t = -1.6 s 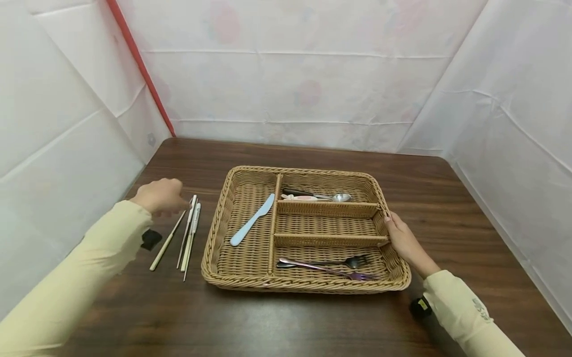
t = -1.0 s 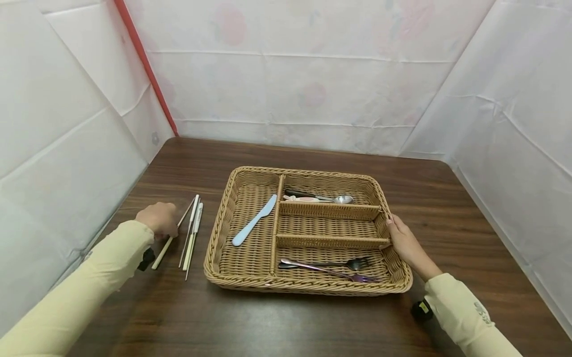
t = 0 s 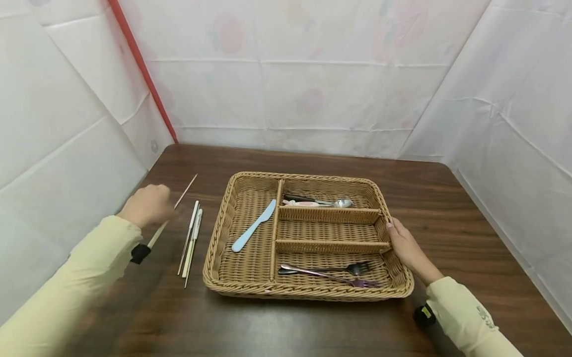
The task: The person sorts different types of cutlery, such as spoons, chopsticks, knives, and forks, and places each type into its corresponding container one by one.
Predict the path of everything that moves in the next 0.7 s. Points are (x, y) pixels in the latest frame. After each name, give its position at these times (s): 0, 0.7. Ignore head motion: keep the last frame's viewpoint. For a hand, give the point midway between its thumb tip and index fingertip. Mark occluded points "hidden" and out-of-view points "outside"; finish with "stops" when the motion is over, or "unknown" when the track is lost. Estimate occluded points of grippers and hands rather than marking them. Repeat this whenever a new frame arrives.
gold-handled metal chopstick: (222, 225) (302, 198)

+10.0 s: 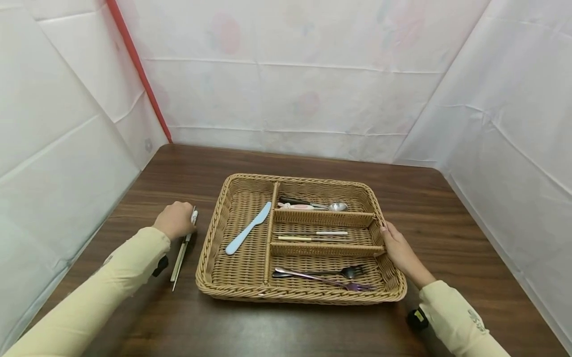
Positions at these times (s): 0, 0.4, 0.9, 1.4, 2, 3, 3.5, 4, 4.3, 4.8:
white-handled metal chopstick: (185, 249) (185, 248) (177, 245) (178, 227) (194, 205) (250, 199) (288, 208) (309, 219) (319, 224) (322, 228)
left hand: (182, 227) (184, 229) (183, 229) (182, 218) (193, 198) (250, 196) (274, 205) (301, 214) (317, 221) (325, 224)

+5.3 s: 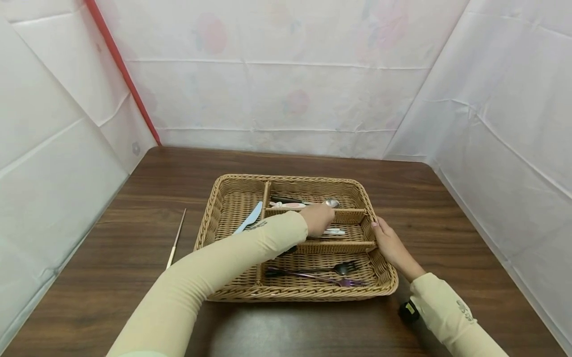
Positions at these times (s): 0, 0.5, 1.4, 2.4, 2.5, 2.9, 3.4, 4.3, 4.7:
white-handled metal chopstick: (316, 233) (318, 234) (305, 234) stops
gold-handled metal chopstick: (174, 246) (174, 246) (174, 246) (174, 246) (173, 247) (174, 247) (173, 238) (237, 199) hidden
left hand: (319, 228) (316, 231) (283, 212) (166, 239) (165, 244) (165, 247) (164, 238) (221, 199) unknown

